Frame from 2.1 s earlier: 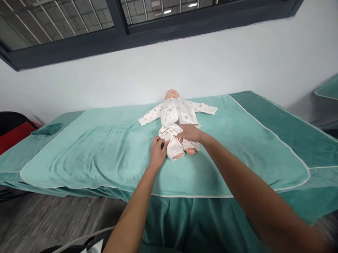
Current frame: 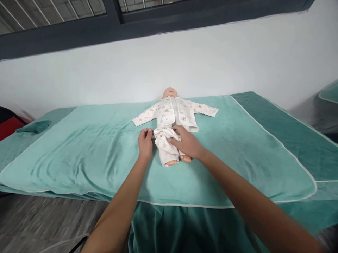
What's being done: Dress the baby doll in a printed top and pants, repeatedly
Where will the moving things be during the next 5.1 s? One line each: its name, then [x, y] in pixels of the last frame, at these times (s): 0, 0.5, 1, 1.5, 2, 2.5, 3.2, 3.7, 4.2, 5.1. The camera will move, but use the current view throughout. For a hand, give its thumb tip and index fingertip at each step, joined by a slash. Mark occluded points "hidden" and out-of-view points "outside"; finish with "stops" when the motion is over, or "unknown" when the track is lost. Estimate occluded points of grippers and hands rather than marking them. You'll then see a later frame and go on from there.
white printed baby pants: [168, 145] [177, 144] [177, 144] [177, 144] [175, 143] [176, 146] [175, 146] [174, 145] [174, 143] [175, 140]
white printed baby top: [181, 112] [180, 107] [189, 107] [192, 110] [189, 107] stops
left hand: [151, 129]/[152, 132] [172, 126]/[170, 120] [145, 113]/[147, 117] [136, 124]/[136, 125] [161, 126]/[160, 128] [163, 140]/[162, 137] [164, 137]/[163, 135] [164, 132]/[165, 133] [167, 131]/[169, 130] [162, 126]/[164, 127]
right hand: [170, 138]/[171, 131] [178, 119]/[180, 118] [191, 110]/[193, 114] [218, 114]/[219, 112] [188, 135]/[190, 132] [189, 140]/[191, 135] [188, 143]/[186, 137] [182, 142]/[179, 137] [178, 138]/[180, 134] [185, 122]/[190, 124]

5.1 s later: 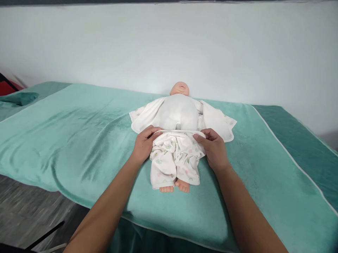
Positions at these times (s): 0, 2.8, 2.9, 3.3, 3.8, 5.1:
white printed baby pants: [176, 155] [174, 145] [173, 145] [174, 145] [175, 145] [175, 139]
left hand: [162, 131]/[165, 132] [161, 120]/[156, 119] [161, 119]/[158, 117] [163, 119]/[159, 120] [161, 119]/[160, 114] [167, 107]/[167, 109]
right hand: [194, 134]/[199, 136] [190, 122]/[187, 118] [192, 123]/[189, 120] [196, 125]/[193, 122] [197, 122]/[199, 118] [195, 112]/[193, 113]

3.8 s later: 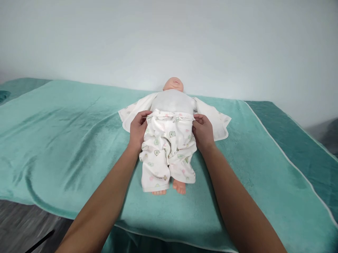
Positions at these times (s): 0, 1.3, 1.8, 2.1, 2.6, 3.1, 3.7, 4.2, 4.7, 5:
white printed baby pants: [169, 144] [169, 136] [169, 136] [168, 136] [169, 136] [169, 135] [171, 136] stops
left hand: [153, 118]/[152, 113] [159, 104]/[159, 107] [160, 109]/[157, 109] [161, 104]/[155, 107] [161, 96]/[159, 97] [162, 90]/[160, 94] [166, 92]/[163, 96] [163, 90]/[158, 94] [162, 91]/[158, 92] [164, 93]/[165, 95]
right hand: [192, 121]/[193, 116] [189, 110]/[187, 110] [187, 109]/[189, 110] [187, 107]/[188, 110] [188, 102]/[189, 105] [185, 96]/[187, 101] [181, 93]/[184, 100] [182, 93]/[188, 98] [182, 93]/[188, 97] [182, 95]/[178, 95]

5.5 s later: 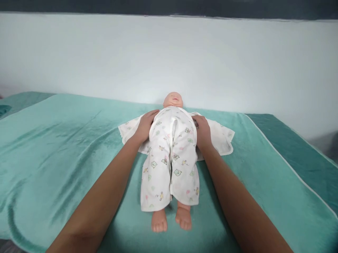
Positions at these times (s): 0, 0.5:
left hand: [159, 121]/[164, 113] [154, 129]/[157, 123]

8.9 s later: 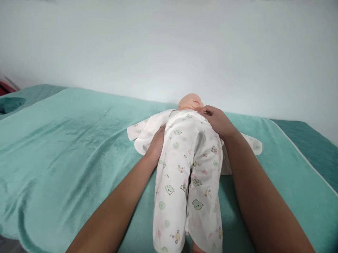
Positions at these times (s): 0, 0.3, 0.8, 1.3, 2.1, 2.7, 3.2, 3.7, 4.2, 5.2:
white printed baby pants: [190, 162] [189, 162] [189, 163] [185, 181] [180, 188] [181, 186] [182, 199] [182, 198] [180, 187] [180, 184]
baby doll: [191, 137] [191, 137] [190, 137] [185, 150] stops
right hand: [196, 113]/[200, 117] [199, 111]/[202, 114] [203, 116]/[198, 113] [211, 238]/[212, 205] outside [210, 247]/[208, 233] outside outside [194, 166]/[190, 153] [189, 140]/[185, 137]

